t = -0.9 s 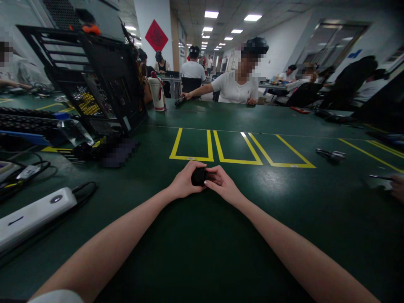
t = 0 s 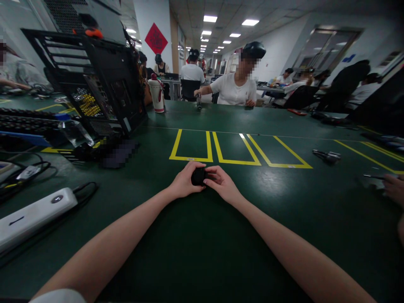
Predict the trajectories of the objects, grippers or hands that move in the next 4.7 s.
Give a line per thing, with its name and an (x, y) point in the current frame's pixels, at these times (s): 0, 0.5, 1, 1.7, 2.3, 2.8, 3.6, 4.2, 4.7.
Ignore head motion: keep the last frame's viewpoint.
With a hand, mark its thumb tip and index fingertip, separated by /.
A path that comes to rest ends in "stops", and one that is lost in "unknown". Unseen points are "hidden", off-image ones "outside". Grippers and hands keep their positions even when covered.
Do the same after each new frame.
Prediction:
black mouse top cover: hidden hidden hidden hidden hidden hidden (208, 176) (212, 177) (220, 173)
right hand: (206, 182)/(205, 171) (207, 182)/(206, 175) (206, 183)/(206, 174) (206, 181)/(205, 170) (206, 182)/(205, 170) (206, 182)/(205, 170) (208, 185)/(206, 175) (210, 181)/(212, 166) (217, 175)/(219, 165)

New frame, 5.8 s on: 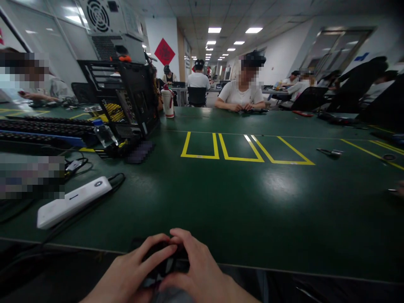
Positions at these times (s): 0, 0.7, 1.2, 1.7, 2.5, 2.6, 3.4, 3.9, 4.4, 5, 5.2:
black computer mouse body: (158, 261) hidden hidden (106, 216) (210, 161) (209, 161) (211, 166) stops
black mouse top cover: (179, 257) (268, 240) (318, 230) (312, 227) hidden hidden hidden hidden hidden hidden hidden
right hand: (159, 298)/(166, 233) (264, 214)/(265, 203) (302, 220)/(302, 215) (295, 219)/(295, 214) (214, 158)/(212, 156) (213, 160)/(212, 157) (215, 168)/(215, 160) (216, 171)/(214, 163) stops

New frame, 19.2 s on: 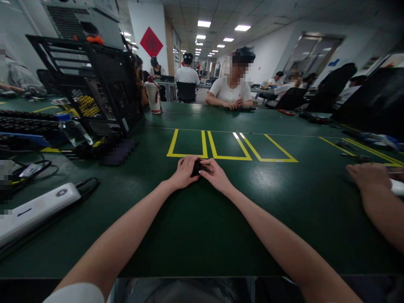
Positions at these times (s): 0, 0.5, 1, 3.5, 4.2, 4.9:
black computer mouse body: (196, 168) (197, 168) (195, 164) (65, 233) (192, 164) (188, 170)
black mouse top cover: hidden (206, 168) (209, 168) (301, 230) (197, 162) hidden
left hand: (198, 175)/(202, 159) (198, 175)/(201, 159) (200, 172)/(199, 157) (80, 230)/(83, 216) (194, 172)/(194, 156) (195, 177)/(194, 159)
right hand: (202, 173)/(201, 165) (203, 174)/(203, 163) (206, 171)/(207, 162) (286, 223)/(284, 217) (198, 160)/(197, 160) (193, 171)/(192, 164)

